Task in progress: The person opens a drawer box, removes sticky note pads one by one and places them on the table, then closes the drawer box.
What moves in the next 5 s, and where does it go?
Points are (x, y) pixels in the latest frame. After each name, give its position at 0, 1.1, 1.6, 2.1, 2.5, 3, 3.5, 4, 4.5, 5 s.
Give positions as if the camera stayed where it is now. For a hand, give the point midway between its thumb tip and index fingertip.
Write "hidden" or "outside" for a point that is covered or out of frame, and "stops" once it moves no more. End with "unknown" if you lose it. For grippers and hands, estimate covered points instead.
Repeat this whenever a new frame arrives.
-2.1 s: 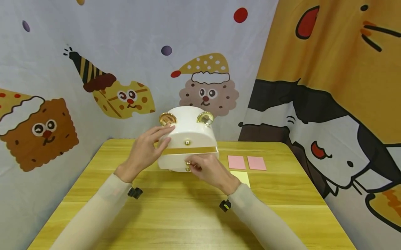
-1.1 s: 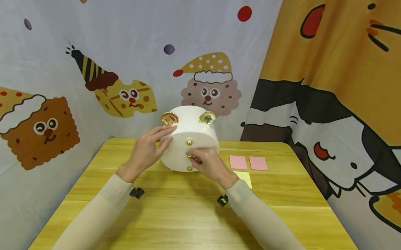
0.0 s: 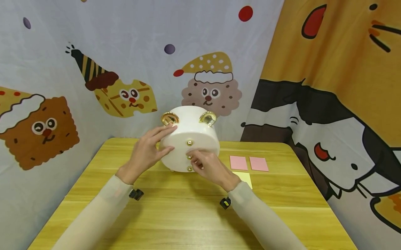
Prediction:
right hand: (190, 161) (190, 174) stops

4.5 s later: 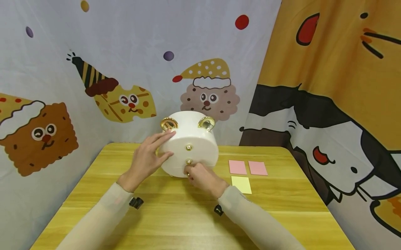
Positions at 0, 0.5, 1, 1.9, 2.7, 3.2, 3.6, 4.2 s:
white curved-base drawer with gold knob: (187, 173) (187, 173) (188, 175) (188, 179) (188, 182) (188, 184) (189, 186) (189, 188)
right hand: (188, 176) (189, 178) (188, 182) (190, 190) (192, 195) (191, 199) (192, 201) (192, 204)

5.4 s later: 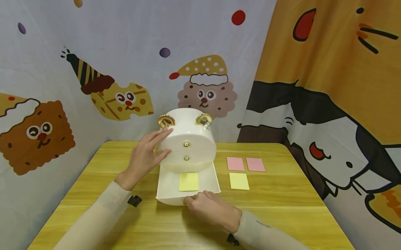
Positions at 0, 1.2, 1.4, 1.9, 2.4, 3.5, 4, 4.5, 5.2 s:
right hand: (192, 207) (193, 211) (192, 212) (187, 209) (186, 204) (185, 180) (184, 181) (184, 189) (183, 190)

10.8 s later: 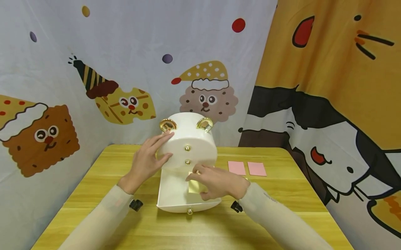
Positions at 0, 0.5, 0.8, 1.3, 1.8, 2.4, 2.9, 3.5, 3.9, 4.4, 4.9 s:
yellow sticky note pad: (198, 184) (201, 182) (203, 180) (208, 179) (213, 179) (221, 179) (226, 179) (232, 179) (239, 181) (244, 182) (249, 181)
right hand: (195, 189) (199, 186) (200, 185) (205, 184) (211, 183) (218, 183) (224, 183) (231, 184) (237, 184) (243, 186) (246, 186)

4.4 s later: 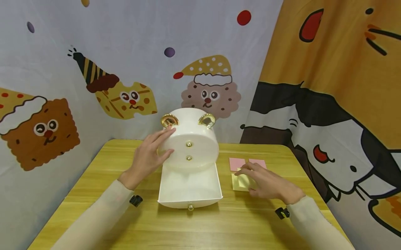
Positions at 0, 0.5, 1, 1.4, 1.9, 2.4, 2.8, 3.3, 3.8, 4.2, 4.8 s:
yellow sticky note pad: (246, 179) (251, 179) (255, 180) (259, 180) (261, 182) stops
right hand: (245, 183) (248, 183) (252, 183) (255, 183) (258, 182) (261, 183) (260, 185) (260, 185) (260, 186) (259, 182) (253, 181)

